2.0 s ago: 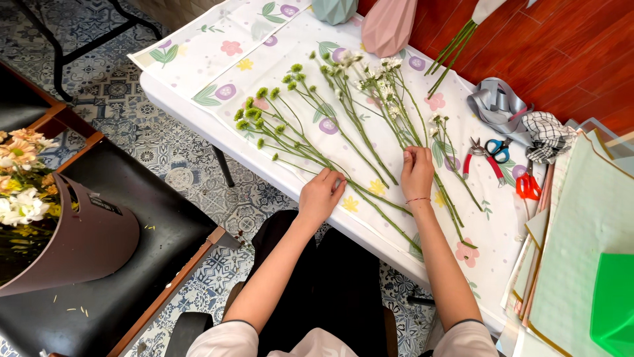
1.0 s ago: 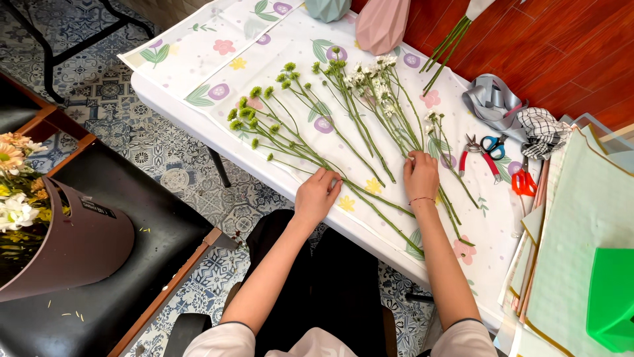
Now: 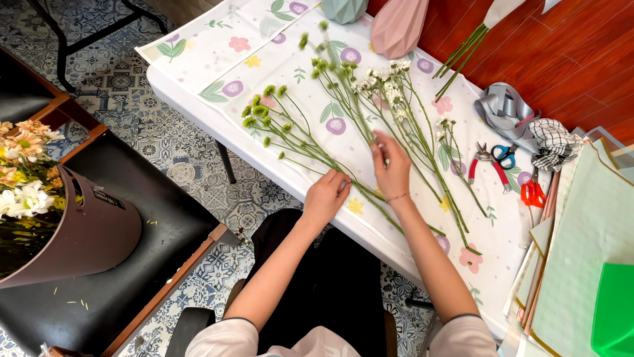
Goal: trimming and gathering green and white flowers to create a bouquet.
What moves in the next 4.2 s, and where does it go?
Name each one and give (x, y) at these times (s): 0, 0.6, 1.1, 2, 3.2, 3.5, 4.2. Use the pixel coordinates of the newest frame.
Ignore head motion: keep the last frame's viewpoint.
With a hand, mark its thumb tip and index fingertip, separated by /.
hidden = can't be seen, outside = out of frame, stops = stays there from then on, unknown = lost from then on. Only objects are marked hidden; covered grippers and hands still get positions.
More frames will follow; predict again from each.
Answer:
green pompom flower stem: (342, 89) (318, 128) (316, 127) hidden hidden hidden hidden
green pompom flower stem: (357, 117) (357, 117) (355, 113) (326, 128) (326, 128) (324, 130) (321, 132)
left hand: (348, 187)/(348, 185) (349, 177)/(354, 154) (352, 178)/(349, 160) (350, 179)/(352, 164) (349, 171)/(352, 173) (344, 173)/(349, 173) (352, 176)/(352, 163)
right hand: (374, 145)/(373, 136) (353, 169)/(346, 166) (382, 150)/(383, 147) (367, 177)/(366, 175) (372, 184)/(369, 174) (371, 185)/(366, 176) (365, 188)/(362, 178)

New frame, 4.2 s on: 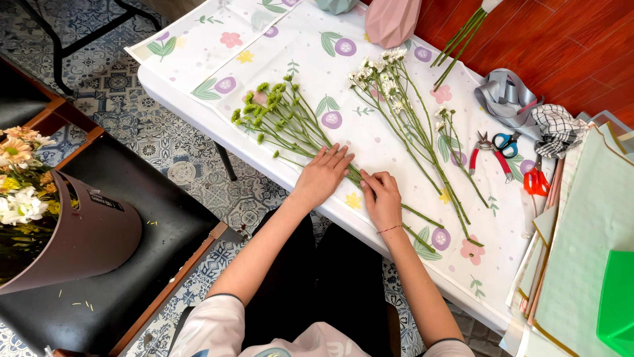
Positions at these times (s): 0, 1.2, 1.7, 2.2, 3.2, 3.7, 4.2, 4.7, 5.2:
long white flower stem: (424, 146) (428, 130) (353, 134) (333, 155) (315, 157) hidden hidden hidden hidden
large branching white flower stem: (419, 128) (419, 128) (419, 128) (419, 128) (419, 126) (425, 119) (441, 110) (465, 104) (446, 92)
left hand: (350, 171)/(350, 157) (350, 172)/(353, 157) (348, 173)/(352, 155) (342, 182)/(347, 172) (353, 189)/(357, 168) stops
right hand: (364, 182)/(361, 172) (454, 162)/(455, 160) (410, 186)/(408, 183) (388, 192)/(385, 190) (435, 159)/(438, 158) (447, 160)/(455, 160) (464, 159)/(474, 158) (488, 155)/(500, 156) (466, 154)/(476, 152)

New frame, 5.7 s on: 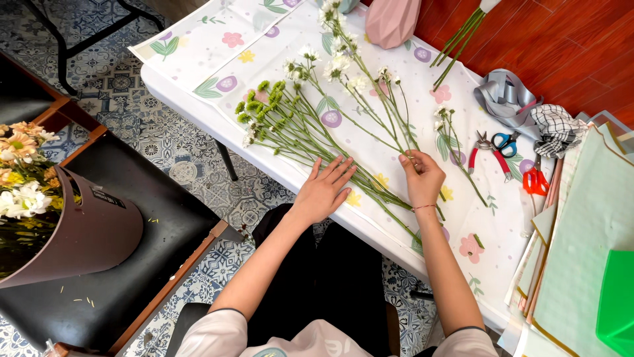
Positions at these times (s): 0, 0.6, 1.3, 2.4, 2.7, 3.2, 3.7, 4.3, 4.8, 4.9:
bunch of green pompom flowers (bouquet): (309, 143) (309, 143) (309, 143) (309, 143) (309, 143) (309, 143) (309, 143) (309, 143) (320, 137) (321, 138)
thin white flower sprig: (406, 129) (406, 129) (406, 129) (322, 140) hidden hidden hidden hidden hidden hidden
large branching white flower stem: (374, 112) (351, 141) (352, 144) (352, 138) (352, 138) hidden hidden hidden hidden hidden
short white flower sprig: (457, 156) (457, 156) (457, 156) (457, 156) (457, 156) (458, 153) (391, 125) (348, 135) hidden hidden
left hand: (351, 189)/(356, 168) (352, 189)/(358, 168) (352, 190)/(358, 169) (346, 186)/(349, 172) (351, 185)/(353, 160) (352, 187)/(355, 162) (352, 186)/(356, 164) (355, 187)/(353, 159) (358, 185)/(347, 153) (357, 185)/(348, 153)
right hand: (402, 156)/(408, 152) (386, 174)/(382, 170) (384, 179)/(384, 175) (363, 174)/(361, 173) (365, 175)/(363, 169) (473, 178)/(477, 169) (411, 156)/(406, 150) (370, 175)/(366, 163) (351, 201)/(380, 150) (361, 195)/(386, 154)

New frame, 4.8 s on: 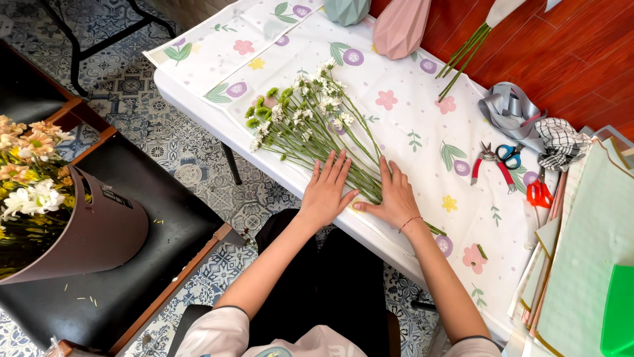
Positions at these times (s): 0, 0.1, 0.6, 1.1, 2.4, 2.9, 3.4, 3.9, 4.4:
bunch of green pompom flowers (bouquet): (323, 142) (324, 143) (328, 143) (328, 142) (323, 135) (319, 134) (324, 135) (351, 147) (363, 152)
left hand: (359, 190)/(350, 159) (359, 190)/(350, 159) (366, 201)/(353, 167) (362, 166)/(362, 163) (370, 162)/(365, 150) (371, 162)/(367, 151) (376, 157)/(371, 148) (407, 174)/(400, 166) (410, 172)/(403, 167)
right hand: (352, 206)/(382, 157) (362, 200)/(387, 161) (371, 199)/(382, 179) (369, 197)/(377, 175) (371, 204)/(380, 185) (372, 198)/(380, 183) (386, 185)/(388, 202) (406, 210)/(417, 192) (403, 199)/(418, 181)

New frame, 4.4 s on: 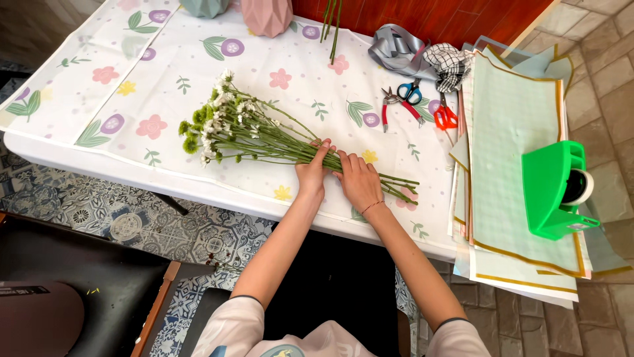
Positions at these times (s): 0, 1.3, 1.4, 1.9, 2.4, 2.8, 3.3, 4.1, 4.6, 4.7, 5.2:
small green stem offcut: (410, 188) (410, 188) (410, 188) (410, 188) (412, 188) (421, 200) (470, 197) hidden hidden hidden hidden
strip of clear tape: hidden hidden hidden hidden hidden hidden hidden hidden (586, 204) (591, 211) (615, 250)
left hand: (329, 144)/(322, 141) (331, 179)/(342, 164) (331, 180)/(342, 165) (333, 182)/(342, 164) (335, 180)/(344, 163) (335, 179)/(344, 162) (334, 181)/(347, 162) (545, 240)/(561, 235) (549, 225)/(565, 218) (551, 225)/(568, 219) (569, 234)/(575, 226)
right hand: (333, 172)/(340, 150) (338, 183)/(343, 168) (340, 187)/(343, 169) (453, 171)/(445, 165) (412, 207)/(408, 193) (421, 205)/(419, 206) (475, 207)/(468, 196) (582, 205)/(581, 207) (590, 211)/(588, 216) (599, 219)/(597, 226) outside

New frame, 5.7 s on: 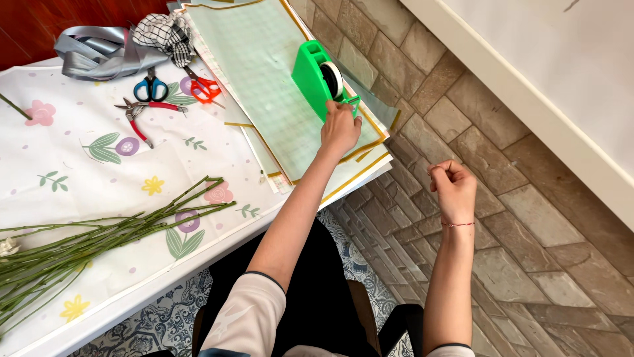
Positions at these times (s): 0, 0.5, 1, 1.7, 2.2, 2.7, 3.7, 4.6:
strip of clear tape: (388, 139) (390, 146) (387, 150) (271, 164) (149, 222) (94, 237) (94, 203) (91, 194)
left hand: (359, 120)/(350, 112) (355, 102)/(357, 104) (353, 118)/(356, 116) (201, 144)/(190, 135) (87, 282)/(80, 276) (59, 308)/(51, 308) (93, 278)/(94, 280) (107, 262)/(96, 267)
right hand: (432, 168)/(431, 172) (423, 182)/(423, 186) (422, 185)/(422, 189) (328, 182)/(332, 181) (202, 171)/(211, 171) (130, 165)/(139, 159) (98, 127)/(98, 124) (88, 130)/(89, 127)

